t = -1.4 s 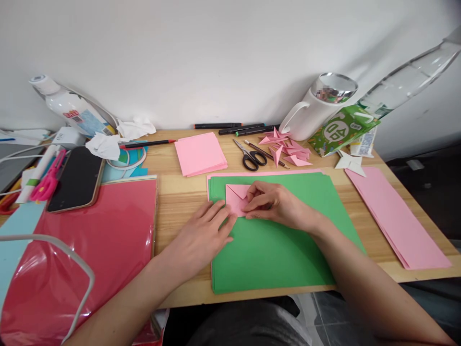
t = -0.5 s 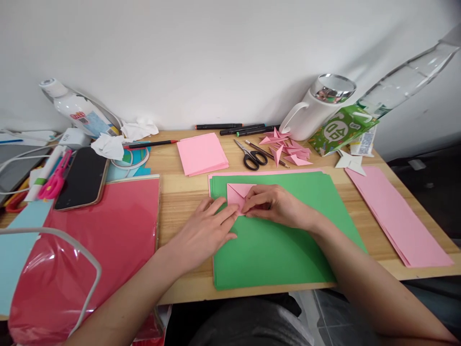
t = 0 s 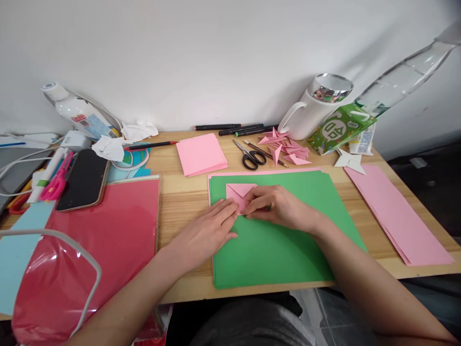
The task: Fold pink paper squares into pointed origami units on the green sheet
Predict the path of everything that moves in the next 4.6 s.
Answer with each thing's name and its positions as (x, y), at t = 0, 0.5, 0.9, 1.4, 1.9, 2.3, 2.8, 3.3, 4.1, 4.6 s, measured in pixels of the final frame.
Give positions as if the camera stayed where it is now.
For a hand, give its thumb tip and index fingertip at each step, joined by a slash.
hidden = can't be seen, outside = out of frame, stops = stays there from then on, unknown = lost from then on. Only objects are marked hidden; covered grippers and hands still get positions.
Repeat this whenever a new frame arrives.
folded pink origami paper: (241, 199) (241, 199) (241, 198) (244, 199) (243, 203) (236, 199) (234, 202) (231, 198) stops
left hand: (239, 235)/(240, 213) (238, 235)/(240, 213) (238, 234)/(239, 213) (238, 233)/(238, 218) (229, 222)/(232, 214) (221, 216)/(226, 208) (228, 218)/(230, 208) (227, 217)/(228, 206) (225, 223)/(225, 221) (220, 223)/(226, 220)
right hand: (247, 216)/(244, 218) (248, 215)/(241, 217) (243, 215)/(241, 216) (262, 212)/(267, 219) (259, 185)/(258, 187) (253, 194)/(251, 193) (256, 196)/(251, 190) (248, 216)/(242, 215) (237, 205)/(239, 204) (236, 202)/(239, 204)

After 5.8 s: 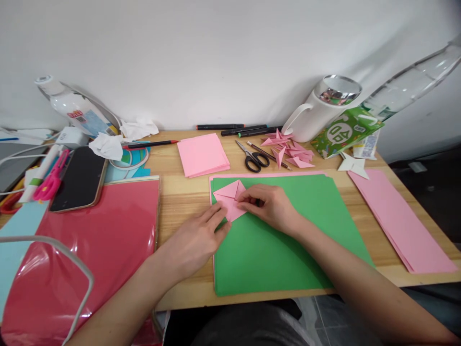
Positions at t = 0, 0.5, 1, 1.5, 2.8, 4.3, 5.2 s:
left hand: (218, 233)/(227, 225) (218, 235)/(230, 225) (222, 231)/(228, 224) (224, 231)/(227, 227) (221, 236)/(235, 220) (225, 234)/(235, 220) (226, 232)/(231, 221)

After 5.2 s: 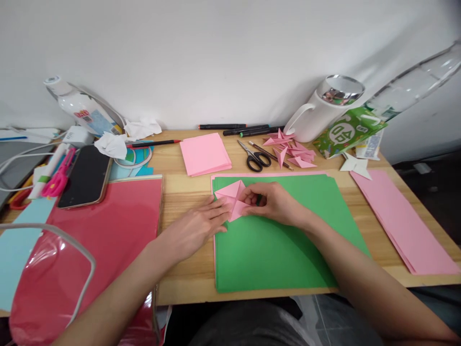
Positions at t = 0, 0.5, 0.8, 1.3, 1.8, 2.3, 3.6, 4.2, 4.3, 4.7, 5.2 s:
left hand: (227, 230)/(232, 219) (219, 226)/(233, 220) (217, 225)/(233, 220) (226, 238)/(231, 221) (228, 235)/(232, 219) (230, 234)/(232, 220) (234, 237)/(235, 220) (230, 234)/(235, 222) (230, 234)/(235, 221) (224, 234)/(234, 225) (213, 214)/(228, 205)
right hand: (241, 211)/(242, 207) (242, 218)/(247, 217) (241, 215)/(249, 214) (240, 214)/(248, 214) (240, 208)/(242, 206) (238, 206)/(242, 205) (236, 215)/(240, 211) (256, 205)/(258, 207) (253, 206)/(255, 208) (235, 213)/(233, 215) (228, 215)/(230, 213)

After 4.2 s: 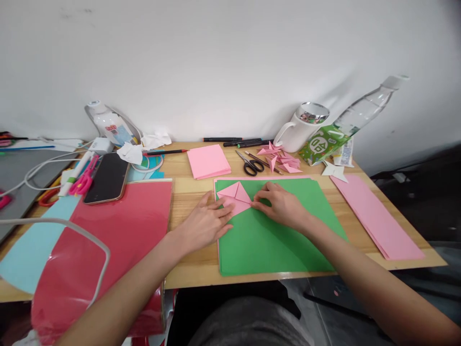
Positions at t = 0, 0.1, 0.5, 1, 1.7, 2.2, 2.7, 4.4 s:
left hand: (232, 226)/(235, 216) (231, 226)/(235, 216) (226, 225)/(234, 218) (217, 209)/(229, 201) (210, 191)/(221, 188) (127, 167)/(110, 162) (125, 160)/(93, 144) (131, 183)/(132, 203)
right hand: (253, 202)/(255, 204) (250, 202)/(252, 205) (236, 208)/(234, 210) (229, 211)/(231, 209) (227, 210)/(224, 207) stops

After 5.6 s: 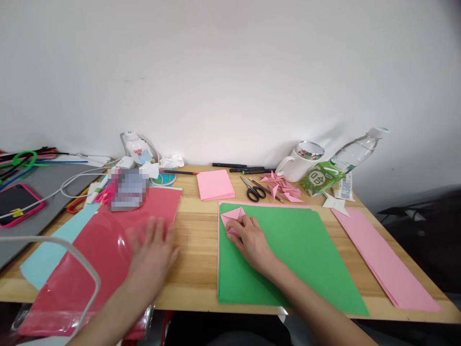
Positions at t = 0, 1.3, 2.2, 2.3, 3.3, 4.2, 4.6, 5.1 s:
left hand: (173, 244)/(175, 227) (228, 230)/(232, 228) (225, 223)/(220, 226) (224, 222)/(220, 224) (214, 211)/(214, 212) (232, 232)/(236, 221) stops
right hand: (230, 233)/(227, 230) (231, 234)/(229, 227) (231, 234)/(228, 227) (231, 234)/(228, 228) (232, 235)/(229, 229) (229, 234)/(239, 223) (233, 236)/(236, 235) (260, 229)/(268, 236)

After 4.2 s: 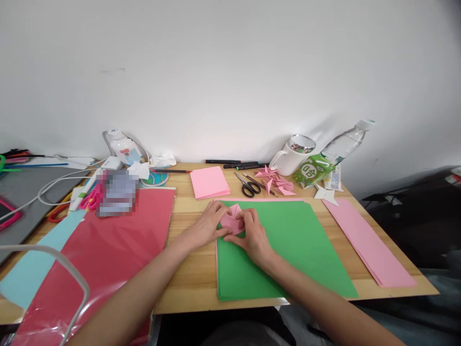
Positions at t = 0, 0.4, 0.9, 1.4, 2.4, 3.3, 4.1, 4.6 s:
folded pink origami paper: (233, 219) (233, 219) (235, 221) (235, 222) (233, 224) (237, 229) (235, 225) (234, 217)
left hand: (229, 231)/(232, 219) (230, 229)/(230, 223) (231, 232)/(231, 223) (232, 233)/(233, 223) (230, 218)/(225, 223) (223, 225)/(229, 225) (224, 224)/(226, 216) (225, 220)/(226, 214)
right hand: (226, 233)/(236, 222) (230, 235)/(233, 233) (256, 226)/(264, 232) (239, 216)/(239, 206) (232, 215)/(231, 209) (238, 218)/(234, 213) (239, 213)/(235, 210) (241, 212)/(245, 214)

